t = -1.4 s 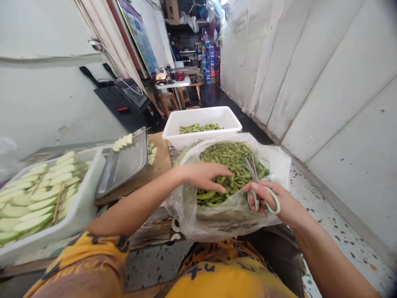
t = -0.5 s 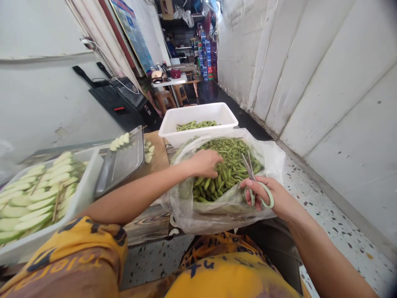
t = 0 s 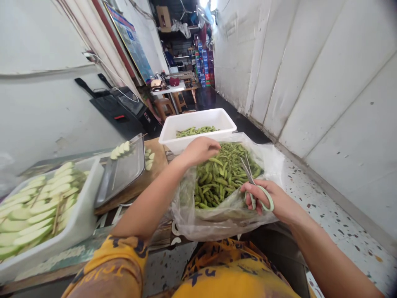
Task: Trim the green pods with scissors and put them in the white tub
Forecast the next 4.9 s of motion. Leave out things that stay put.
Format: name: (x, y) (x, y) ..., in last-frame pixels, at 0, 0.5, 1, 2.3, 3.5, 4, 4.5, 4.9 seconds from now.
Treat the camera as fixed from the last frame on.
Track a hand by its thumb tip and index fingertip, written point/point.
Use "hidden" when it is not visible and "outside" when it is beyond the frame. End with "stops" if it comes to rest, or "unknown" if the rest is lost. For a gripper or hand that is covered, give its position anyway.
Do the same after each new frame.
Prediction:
scissors with pale green handles: (254, 185) (247, 179) (242, 179) (242, 178) (248, 179) (247, 179) (248, 180) (246, 177)
green pod: hidden hidden hidden hidden (225, 162) (232, 158) (233, 161) (226, 152)
left hand: (218, 153)/(222, 152) (221, 162)/(220, 163) (233, 165)/(232, 163) (238, 152)/(226, 154) (229, 164)/(227, 164) (235, 161)/(233, 161) (236, 163)/(233, 164) (232, 151)/(224, 153)
right hand: (242, 184)/(247, 199) (238, 173)/(235, 189) (230, 175)/(232, 188) (231, 173)/(229, 186) (239, 172)/(236, 186) (234, 175)/(242, 189) (235, 177)/(241, 189) (235, 174)/(236, 186)

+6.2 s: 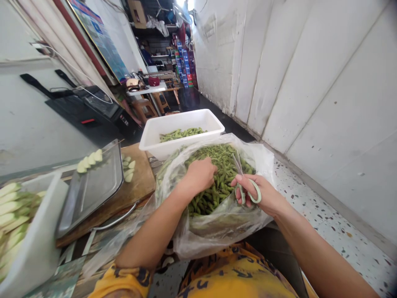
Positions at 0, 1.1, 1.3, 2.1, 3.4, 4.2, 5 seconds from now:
scissors with pale green handles: (244, 179) (240, 182) (240, 183) (239, 180) (242, 179) (250, 187) (238, 183)
green pod: hidden (223, 166) (223, 167) (213, 152) (212, 152) hidden hidden
left hand: (211, 175)/(213, 175) (225, 167)/(225, 172) (225, 168)/(224, 171) (225, 155)/(221, 156) (217, 154)/(211, 153) (207, 163)/(199, 164) (220, 163)/(218, 173)
right hand: (233, 175)/(232, 187) (229, 184)/(234, 195) (228, 188)/(238, 198) (229, 178)/(229, 191) (234, 174)/(231, 190) (245, 184)/(237, 198) (226, 185)/(235, 199)

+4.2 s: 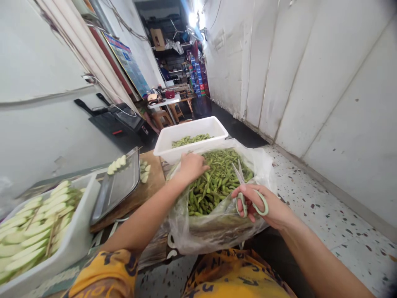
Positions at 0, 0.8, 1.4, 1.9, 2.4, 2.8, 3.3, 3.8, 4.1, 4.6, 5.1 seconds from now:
scissors with pale green handles: (244, 189) (234, 185) (235, 188) (237, 184) (234, 183) (234, 184) (238, 185) (239, 183) (238, 182) (235, 183) (235, 185)
green pod: hidden hidden (221, 175) (219, 170) (221, 165) (221, 167) hidden hidden hidden hidden hidden
left hand: (211, 167)/(204, 168) (219, 166)/(218, 175) (224, 176)/(220, 186) (226, 173)/(224, 172) (226, 167)/(223, 166) (227, 170)/(223, 170) (207, 162)/(207, 158) (218, 166)/(219, 165) (226, 166)/(226, 167) (225, 173)/(225, 173) (224, 170)/(216, 164)
right hand: (238, 185)/(233, 199) (222, 187)/(231, 200) (222, 192)/(232, 200) (225, 186)/(233, 197) (223, 182)/(227, 195) (222, 181)/(226, 195) (233, 176)/(228, 192) (233, 178)/(229, 193) (229, 179)/(229, 192) (222, 183)/(228, 195) (221, 185)/(233, 202)

